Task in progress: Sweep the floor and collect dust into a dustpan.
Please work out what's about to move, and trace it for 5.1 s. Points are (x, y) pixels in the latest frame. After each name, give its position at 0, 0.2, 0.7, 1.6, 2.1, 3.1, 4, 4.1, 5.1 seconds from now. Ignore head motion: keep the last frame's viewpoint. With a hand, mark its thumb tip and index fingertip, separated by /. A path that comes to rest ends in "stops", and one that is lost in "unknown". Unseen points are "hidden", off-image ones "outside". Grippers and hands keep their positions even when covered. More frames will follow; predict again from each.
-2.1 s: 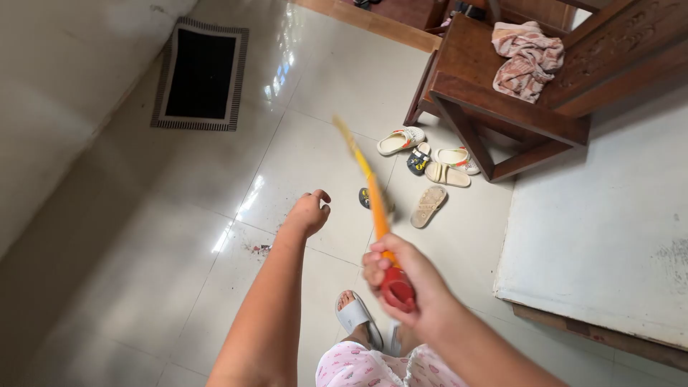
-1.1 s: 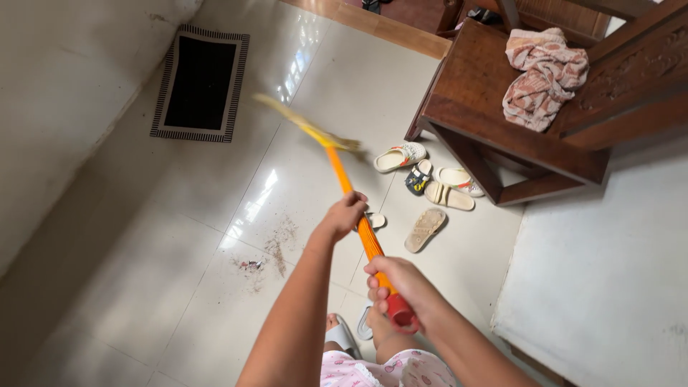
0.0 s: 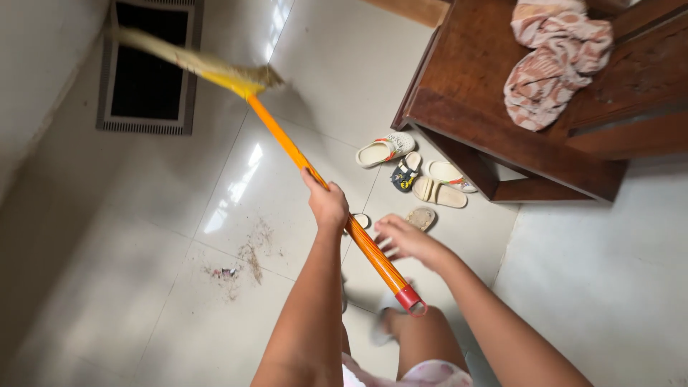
grass broom with orange handle: (288, 145) (292, 139) (312, 187) (326, 207) (355, 197) (372, 181) (408, 202) (407, 202) (359, 176)
small black Batman clog: (357, 223) (357, 223) (357, 223) (369, 217) (492, 248) (500, 258) stops
small black Batman clog: (405, 172) (405, 172) (405, 172) (405, 172) (405, 172) (405, 172) (405, 172) (405, 172) (430, 196)
beige slide sandal with dirty sole: (419, 220) (419, 220) (419, 220) (419, 220) (501, 236) stops
beige slide sandal with ribbed strap: (440, 193) (440, 193) (440, 193) (440, 193) (440, 193) (449, 200) (474, 235) stops
white clog with orange-green strap: (450, 176) (450, 176) (450, 176) (450, 176) (450, 176) (437, 242) (469, 270) stops
left hand: (330, 185)/(300, 169) (335, 181)/(306, 166) (340, 217)/(318, 203) (348, 231)/(345, 225) (385, 230)/(384, 228) (396, 208)/(396, 206) (433, 231)/(434, 231) (433, 232)/(433, 232) (387, 205)/(387, 203)
right hand: (376, 226)/(377, 233) (391, 208)/(394, 209) (399, 222)/(401, 216) (371, 231)/(366, 230) (468, 252)/(466, 248) (438, 205)/(437, 205) (475, 274)/(483, 266) (472, 266)/(478, 258) (426, 200)/(431, 186)

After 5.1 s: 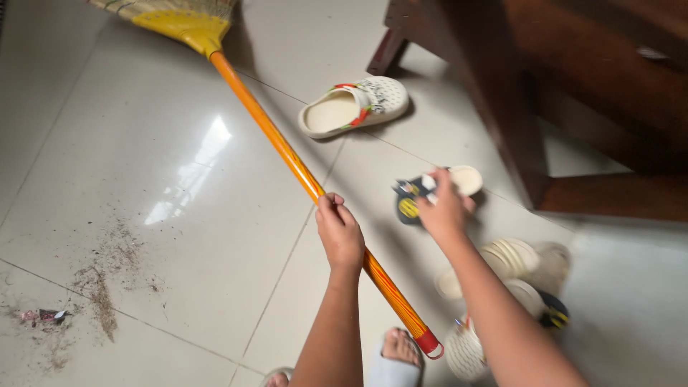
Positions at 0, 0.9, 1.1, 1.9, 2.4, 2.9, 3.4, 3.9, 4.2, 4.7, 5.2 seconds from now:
grass broom with orange handle: (276, 140) (230, 74) (220, 82) (255, 175) hidden hidden hidden hidden hidden hidden hidden
white clog with orange-green strap: (354, 106) (354, 106) (358, 115) (563, 344) (554, 340) stops
left hand: (337, 206)/(338, 201) (292, 148)/(295, 150) (275, 147)/(279, 148) (340, 321)/(344, 323) outside unknown
right hand: (420, 200)/(432, 173) (359, 148)/(371, 123) (340, 109)/(376, 78) outside unknown

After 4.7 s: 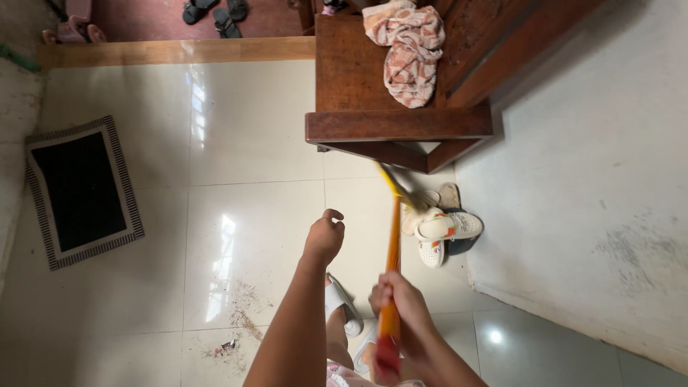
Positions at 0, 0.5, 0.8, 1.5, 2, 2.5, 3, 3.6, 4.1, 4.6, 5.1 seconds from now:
grass broom with orange handle: (394, 242) (344, 216) (322, 229) (301, 230) (283, 287) outside outside outside outside outside outside
left hand: (337, 225)/(338, 219) (287, 233)/(288, 228) (295, 223)/(296, 218) (257, 241)/(257, 236) (277, 259)/(298, 259) (246, 362)/(231, 362) outside outside outside outside outside
right hand: (378, 276)/(388, 289) (334, 259)/(337, 264) (348, 268)/(347, 268) (290, 252)/(296, 258) (312, 327)/(322, 332) outside outside outside outside outside outside

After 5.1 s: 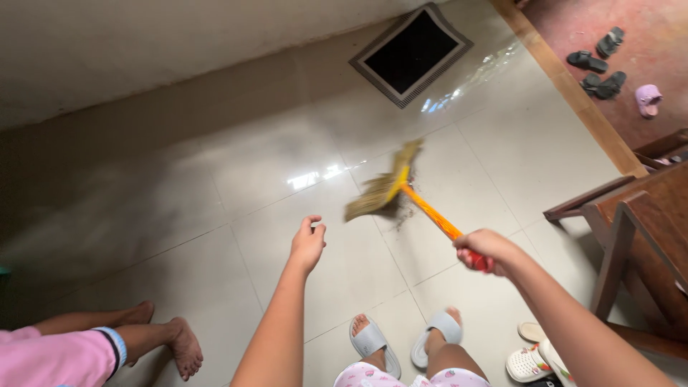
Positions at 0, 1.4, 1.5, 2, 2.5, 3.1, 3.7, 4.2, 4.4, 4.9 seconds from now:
grass broom with orange handle: (426, 209) (399, 79) (378, 51) outside (325, 24) outside outside outside outside outside
left hand: (321, 225)/(317, 220) (313, 100)/(308, 100) (308, 87)/(306, 88) (239, 26)/(238, 29) (252, 25)/(254, 28) (256, 8)/(260, 12) (316, 2)/(320, 7) outside outside outside
right hand: (456, 243)/(458, 249) (406, 116)/(413, 120) (389, 94)/(394, 98) (262, 13)/(265, 19) (331, 50)/(335, 55) (316, 19)/(316, 23) (361, 15)/(362, 19) outside outside outside

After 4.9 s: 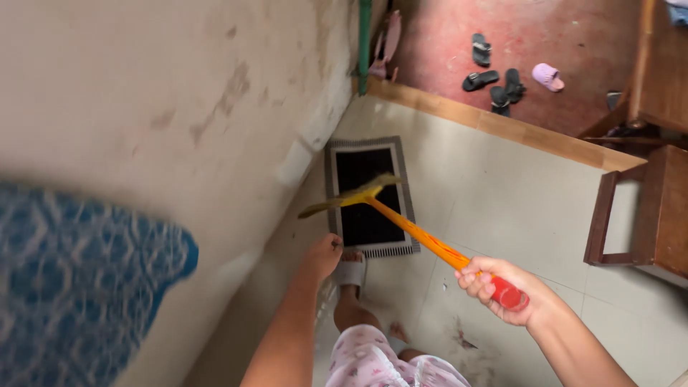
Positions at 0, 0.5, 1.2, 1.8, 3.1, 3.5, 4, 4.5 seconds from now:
grass broom with orange handle: (402, 221) (376, 205) (444, 232) (369, 247) (471, 242) (397, 255) (468, 232) (387, 272)
left hand: (336, 247)/(337, 242) (351, 191)/(352, 188) (368, 242)/(367, 236) (309, 254)/(307, 247) (371, 253)/(371, 234) (380, 252)/(380, 235) (371, 258)/(370, 244) (379, 256)/(379, 242)
right hand: (470, 264)/(465, 271) (421, 247)/(421, 253) (484, 341)/(488, 336) (422, 263)/(423, 264) (484, 337)/(486, 337) (462, 334)/(469, 338) (503, 276)/(509, 279) (453, 321)/(453, 326)

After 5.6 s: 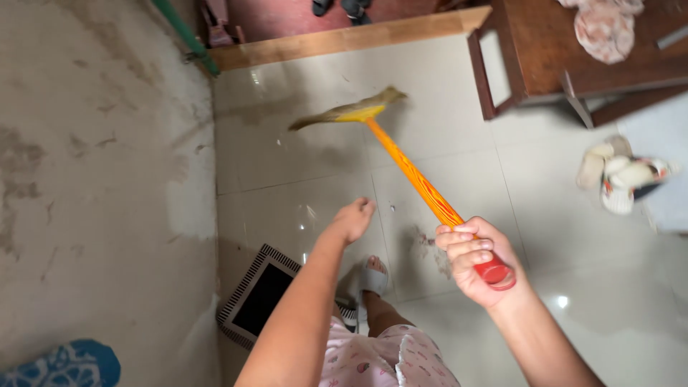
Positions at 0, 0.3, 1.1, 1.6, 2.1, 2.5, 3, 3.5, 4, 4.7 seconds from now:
grass broom with orange handle: (400, 159) (435, 201) outside (449, 317) outside outside (660, 376) (548, 264) (663, 221) (565, 174)
left hand: (373, 203)/(366, 198) (454, 234)/(452, 242) (452, 281)/(444, 262) (435, 291)/(426, 270) (497, 313)/(488, 288) (560, 322)/(550, 296) (570, 238)/(563, 224) (539, 210)/(537, 197) (520, 179)/(515, 163) (487, 167)/(475, 151)
right hand: (464, 228)/(457, 232) (428, 309)/(420, 303) outside (427, 344)/(434, 353) outside outside (631, 342)/(635, 352) (491, 262)/(488, 264) outside (607, 204)/(600, 202)

